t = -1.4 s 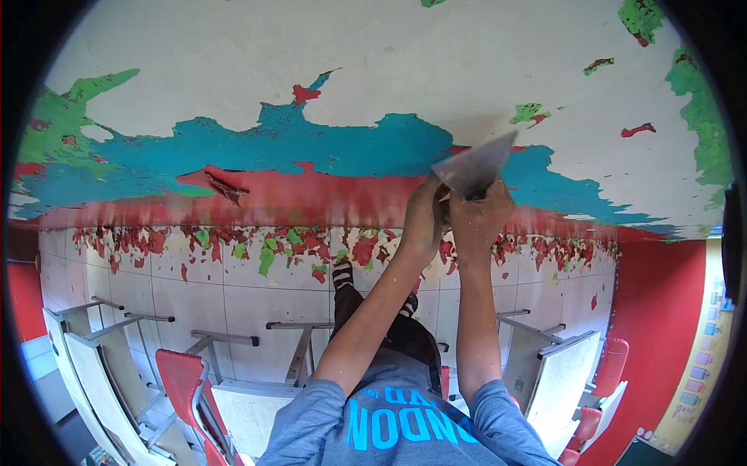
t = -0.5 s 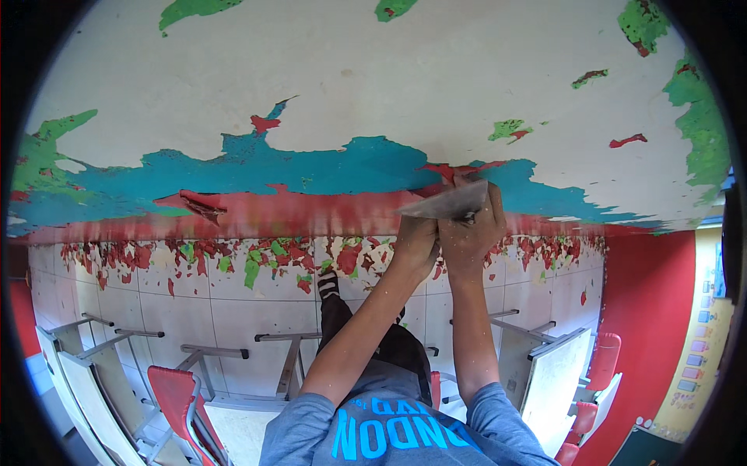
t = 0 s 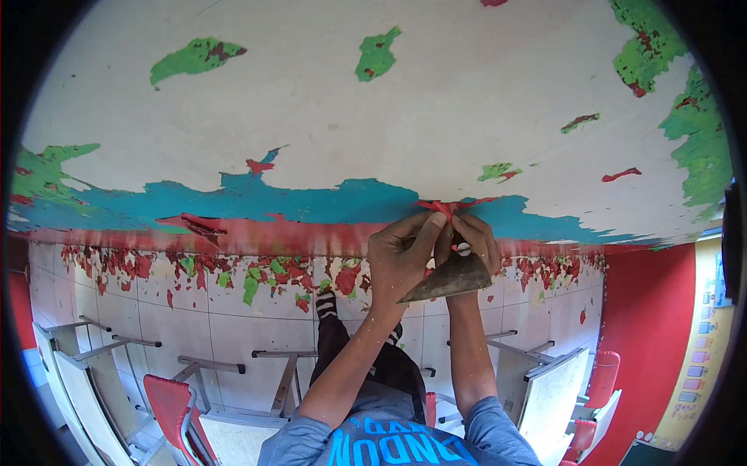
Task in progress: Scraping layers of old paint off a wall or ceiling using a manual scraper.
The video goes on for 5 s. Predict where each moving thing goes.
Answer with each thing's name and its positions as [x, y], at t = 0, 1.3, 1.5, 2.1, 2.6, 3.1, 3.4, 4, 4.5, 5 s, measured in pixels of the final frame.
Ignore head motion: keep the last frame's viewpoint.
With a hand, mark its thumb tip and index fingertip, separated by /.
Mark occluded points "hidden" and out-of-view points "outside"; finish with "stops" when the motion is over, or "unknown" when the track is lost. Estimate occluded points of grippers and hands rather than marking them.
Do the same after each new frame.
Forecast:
metal paint scraper: [453, 275] [476, 275] [476, 284] [516, 245] [536, 260] [536, 265] [542, 267] [494, 234] [496, 233] [477, 243]
small red paint strip: [446, 210] [456, 212] [458, 207] [468, 205] [469, 200] [470, 198] [492, 260] [447, 285] hidden hidden
large red paint strip: hidden hidden hidden hidden hidden hidden [437, 224] [434, 229] [431, 234] [425, 243]
left hand: [433, 214]/[437, 231] [465, 232]/[447, 211] [460, 224]/[445, 217] [461, 240]/[461, 237] [470, 214]/[461, 213] [475, 212]/[468, 214] [484, 259]/[483, 254] [444, 292]/[442, 288] [414, 229]/[418, 235] [416, 260]/[419, 270]
right hand: [444, 227]/[457, 218] [443, 231]/[453, 227] [438, 242]/[451, 236] [481, 232]/[490, 227] [497, 240]/[495, 237] [498, 247]/[497, 242] [505, 247]/[503, 243] [444, 220]/[440, 228] [443, 223]/[444, 232] [439, 240]/[440, 241]

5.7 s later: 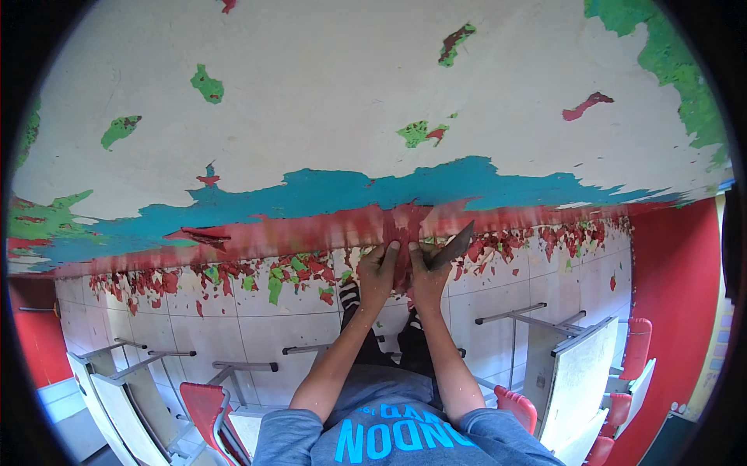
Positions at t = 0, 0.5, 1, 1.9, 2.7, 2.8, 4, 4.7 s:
metal paint scraper: [452, 249] [453, 217] [398, 312] [459, 420] hidden hidden hidden hidden
large red paint strip: [404, 239] [408, 238] [391, 291] hidden hidden hidden hidden hidden
left hand: [397, 245]/[395, 263] [398, 220]/[400, 237] [384, 305]/[381, 305] [384, 283]/[387, 285] [356, 315]/[356, 320] [346, 317]/[345, 322] [384, 228]/[386, 227] [388, 208]/[391, 216]
right hand: [415, 244]/[414, 250] [420, 214]/[414, 221] [391, 300]/[393, 310] [447, 423]/[457, 418] [418, 453]/[415, 444] [423, 452]/[420, 443] [402, 213]/[399, 215] [400, 210]/[398, 219]

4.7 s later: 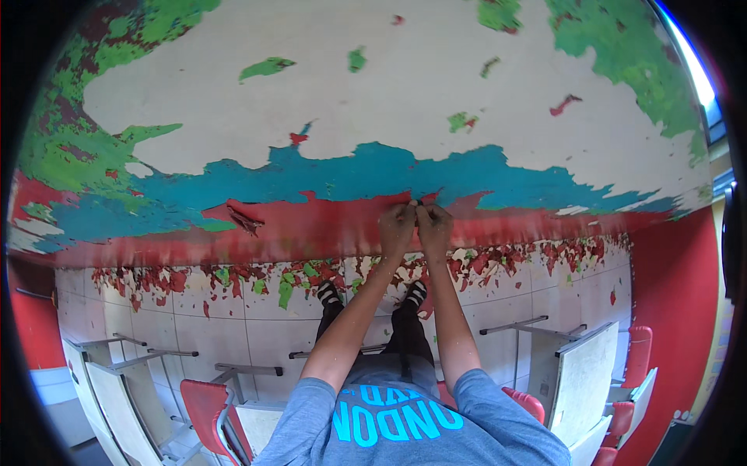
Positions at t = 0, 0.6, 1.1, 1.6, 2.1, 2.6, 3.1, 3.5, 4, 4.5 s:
left hand: [414, 201]/[415, 211] [411, 207]/[415, 215] [415, 209]/[420, 218] [420, 210]/[425, 219] [425, 208]/[428, 213] [422, 207]/[426, 215] [420, 216]/[416, 228] [412, 216]/[405, 226] [383, 240]/[372, 235] [412, 206]/[392, 209]
right hand: [423, 206]/[420, 214] [424, 202]/[432, 205] [423, 205]/[428, 212] [429, 205]/[434, 207] [434, 203]/[442, 205] [437, 208]/[440, 213] [428, 208]/[422, 214] [414, 222]/[410, 226] [399, 232]/[395, 237] [402, 209]/[395, 211]

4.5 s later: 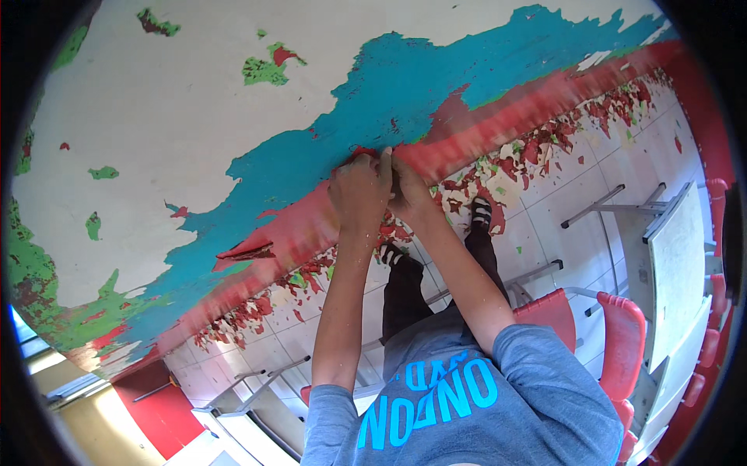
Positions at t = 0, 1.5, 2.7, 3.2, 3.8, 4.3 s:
left hand: [386, 154]/[371, 166] [373, 175]/[360, 188] [350, 209]/[335, 207] [408, 232]/[408, 235] [354, 176]/[339, 195] [352, 188]/[344, 191]
right hand: [388, 156]/[380, 163] [375, 168]/[374, 179] [371, 186]/[375, 182] [409, 232]/[413, 233] [360, 174]/[353, 186] [354, 176]/[345, 182]

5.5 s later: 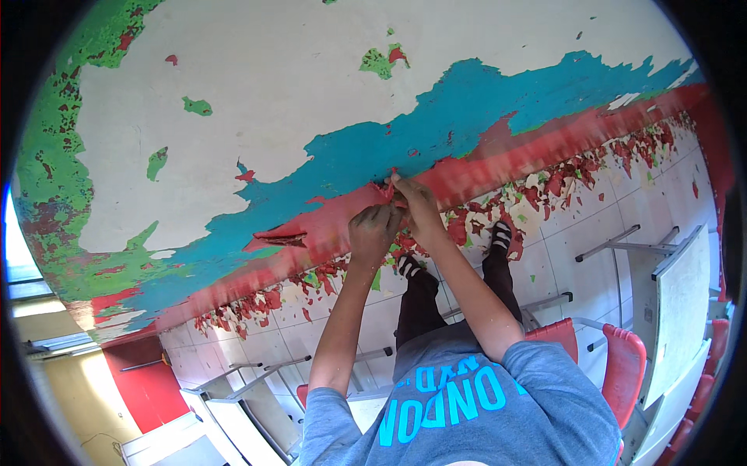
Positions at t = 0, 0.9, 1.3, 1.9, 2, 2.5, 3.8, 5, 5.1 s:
red paint flap: hidden [380, 197] [379, 200] [379, 206] [377, 206] [370, 208] hidden [373, 215] [375, 212]
left hand: [395, 212]/[389, 217] [385, 214]/[383, 219] [375, 195]/[370, 204] [375, 212]/[383, 227] [377, 213]/[383, 227] [358, 194]/[357, 205] [369, 205]/[372, 208] [355, 207]/[353, 216] [355, 208]/[352, 216]
right hand: [394, 183]/[390, 184] [394, 193]/[391, 200] [390, 187]/[388, 191] [384, 196]/[381, 200] [376, 194]/[374, 196] [372, 193]/[370, 194] [393, 193]/[388, 194] [390, 206]/[400, 210] [396, 199]/[407, 199]

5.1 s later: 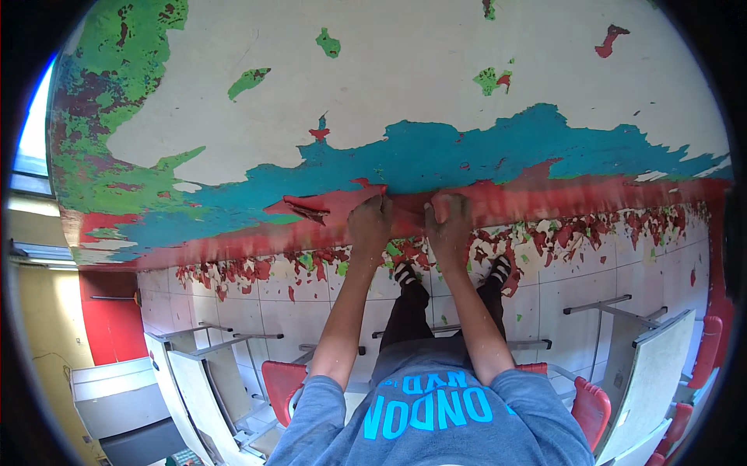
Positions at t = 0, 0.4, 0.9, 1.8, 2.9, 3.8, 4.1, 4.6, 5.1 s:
red paint flap: [409, 210] [413, 206] [415, 206] [409, 204] [394, 205] [394, 205] [401, 207] [410, 208] [403, 209]
left hand: [386, 201]/[381, 208] [388, 208]/[384, 207] [389, 215]/[387, 212] [391, 227]/[388, 222] [359, 227]/[364, 229] [379, 227]/[380, 231] [381, 225]/[386, 231] [390, 203]/[393, 210] [390, 199]/[393, 213]
right hand: [429, 204]/[437, 207] [385, 192]/[390, 194] [379, 198]/[383, 199] [370, 195]/[373, 194] [363, 222]/[368, 225] [384, 218]/[384, 223] [392, 202]/[396, 214] [436, 199]/[439, 202] [406, 200]/[411, 206]

